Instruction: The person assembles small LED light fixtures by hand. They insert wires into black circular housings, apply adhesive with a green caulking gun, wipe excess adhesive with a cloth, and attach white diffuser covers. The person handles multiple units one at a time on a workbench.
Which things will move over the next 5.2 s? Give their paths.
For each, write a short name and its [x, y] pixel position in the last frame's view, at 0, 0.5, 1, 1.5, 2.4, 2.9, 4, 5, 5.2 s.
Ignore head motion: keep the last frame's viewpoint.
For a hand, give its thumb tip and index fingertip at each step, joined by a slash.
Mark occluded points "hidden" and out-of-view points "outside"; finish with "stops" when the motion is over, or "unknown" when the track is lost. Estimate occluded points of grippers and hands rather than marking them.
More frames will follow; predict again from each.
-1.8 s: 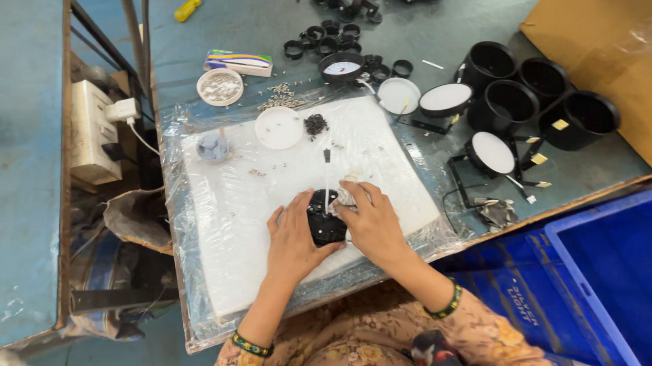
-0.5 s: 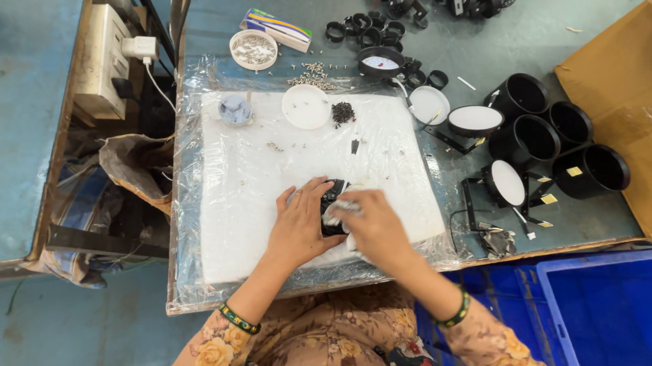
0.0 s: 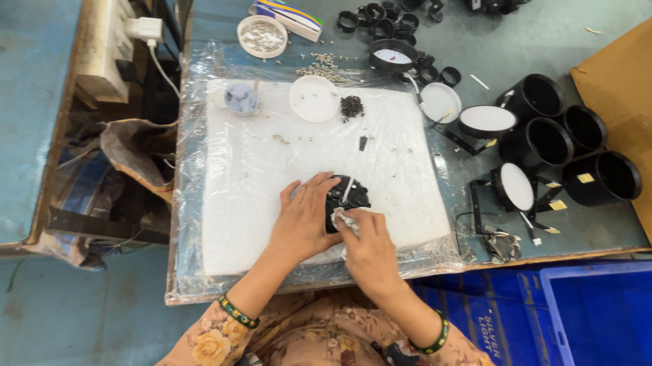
striped white cloth: [343, 223] [340, 231] [394, 220] [429, 196] stops
left hand: [347, 234]/[334, 179] [339, 228]/[333, 179] [348, 238]/[333, 180] [336, 204]/[323, 173] [326, 192]/[320, 181] [331, 189]/[328, 179] [338, 184]/[333, 179] [340, 198]/[333, 197] [338, 198]/[338, 196]
right hand: [353, 241]/[338, 216] [348, 244]/[333, 224] [404, 212]/[389, 196] [382, 213]/[387, 193] [365, 261]/[379, 216] [366, 260]/[375, 224] [359, 185]/[344, 174] [357, 184]/[352, 175] [355, 189]/[352, 177]

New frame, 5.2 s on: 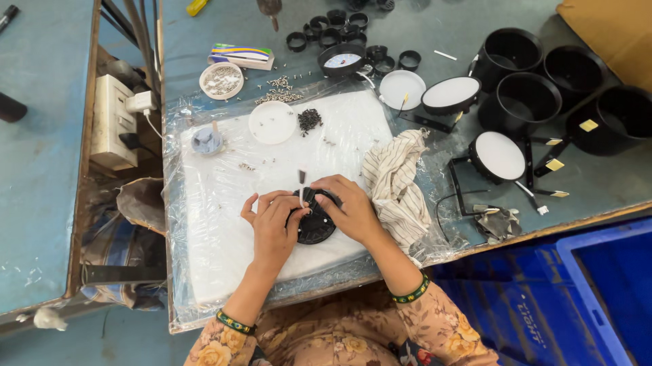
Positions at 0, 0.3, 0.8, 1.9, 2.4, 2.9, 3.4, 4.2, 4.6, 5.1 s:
left hand: [305, 209]/[302, 208] [304, 210]/[304, 206] [323, 215]/[316, 212] [324, 240]/[297, 182] [321, 235]/[297, 181] [325, 242]/[298, 183] [323, 232]/[296, 180] [325, 241]/[297, 185] [321, 235]/[296, 184] [323, 231]/[300, 181]
right hand: [318, 198]/[314, 186] [314, 214]/[303, 202] [324, 214]/[324, 201] [314, 203]/[313, 199] [316, 204]/[314, 200] [315, 209]/[316, 202] [309, 209]/[311, 203] [311, 209]/[313, 202] [319, 208]/[319, 204] [315, 208]/[314, 207]

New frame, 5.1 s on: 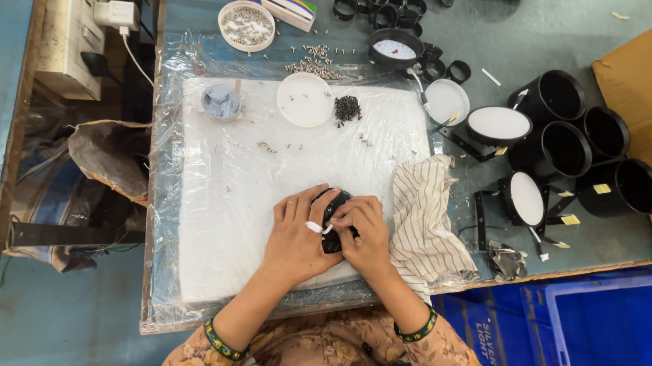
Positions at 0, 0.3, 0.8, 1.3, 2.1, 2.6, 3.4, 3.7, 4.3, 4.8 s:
left hand: [344, 249]/[333, 191] [344, 251]/[333, 194] [342, 252]/[319, 205] [324, 233]/[319, 222] [331, 231]/[331, 221] [341, 224]/[330, 218] [336, 195]/[329, 176] [332, 193]/[322, 190] [322, 198]/[311, 196] [320, 199]/[314, 195]
right hand: [339, 221]/[342, 222] [338, 220]/[342, 220] [338, 219]/[341, 209] [346, 205]/[349, 202] [338, 204]/[341, 204] [339, 207]/[337, 200] [355, 209]/[352, 205] [344, 220]/[340, 211] [339, 223]/[340, 215] [336, 221]/[337, 214]

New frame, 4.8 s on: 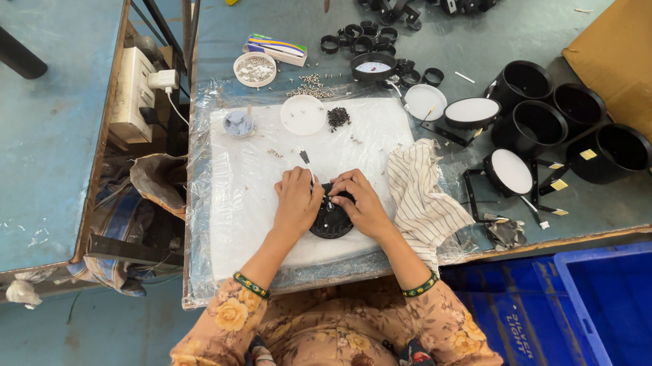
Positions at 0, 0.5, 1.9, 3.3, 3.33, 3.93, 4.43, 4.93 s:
green electric screwdriver: [327, 5] [327, 5] [327, 5] [327, 5] [327, 5] [327, 5] outside [340, 42]
left hand: [319, 186]/[315, 184] [315, 184]/[309, 181] [328, 203]/[325, 195] [325, 205]/[321, 197] stops
right hand: [334, 201]/[334, 195] [337, 196]/[334, 187] [337, 189]/[329, 182] [329, 239]/[339, 192] [329, 239]/[339, 192] [337, 210]/[345, 171] outside outside/[366, 16]

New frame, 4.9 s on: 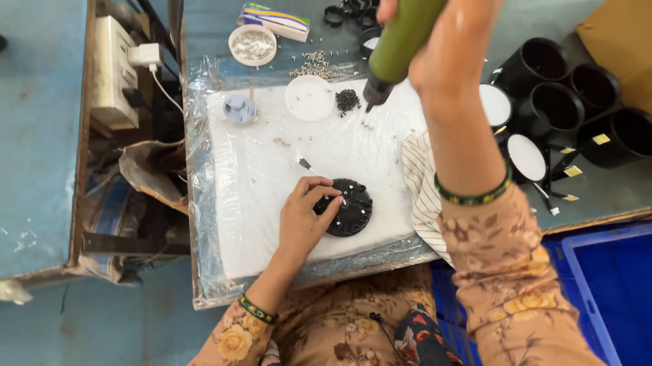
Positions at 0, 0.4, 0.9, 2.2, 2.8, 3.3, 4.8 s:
green electric screwdriver: [402, 41] [423, 91] [412, 112] [434, 117] [431, 122] [413, 126] [414, 122]
left hand: [338, 200]/[335, 195] [338, 202]/[334, 196] [338, 205]/[337, 195] [337, 203]/[336, 194] [338, 202]/[337, 194] [338, 202]/[333, 196] [358, 244]/[337, 193]
right hand: outside/[411, 3] [433, 120]/[382, 95] [424, 139]/[378, 114] [440, 150]/[388, 126] [438, 152]/[387, 128] [413, 154]/[371, 132] [424, 155]/[374, 129]

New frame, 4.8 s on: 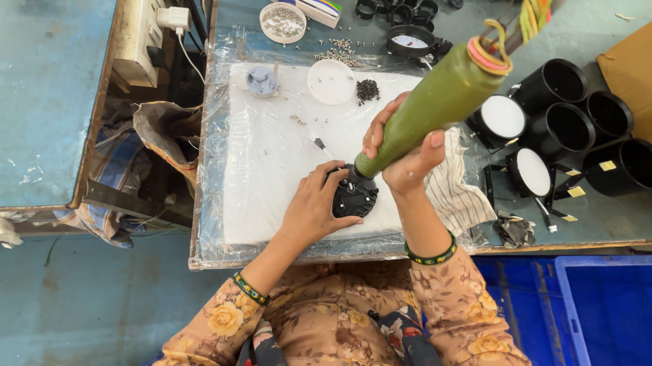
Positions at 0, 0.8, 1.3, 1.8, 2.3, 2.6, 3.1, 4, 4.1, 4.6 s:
striped white cloth: [454, 193] [454, 193] [454, 193] [454, 193] [454, 193] [454, 193] [454, 193] [454, 193] [454, 193] [365, 180]
green electric screwdriver: [433, 107] [432, 112] [409, 128] [449, 112] [453, 118] [454, 122] [437, 130] [491, 19] outside hidden
left hand: [359, 223]/[346, 171] [358, 220]/[342, 171] [358, 219]/[339, 159] [357, 220]/[343, 170] [358, 221]/[346, 171] [357, 220]/[347, 169] [357, 221]/[343, 160] [355, 229]/[338, 169] [354, 228]/[339, 169] [352, 221]/[338, 163]
right hand: [440, 134]/[393, 108] [439, 141]/[391, 114] [412, 146]/[375, 117] [445, 142]/[397, 119] [456, 145]/[405, 120] [462, 149]/[407, 123] [438, 153]/[392, 124] [407, 148]/[416, 127] [420, 168]/[433, 153] [366, 206]/[362, 193]

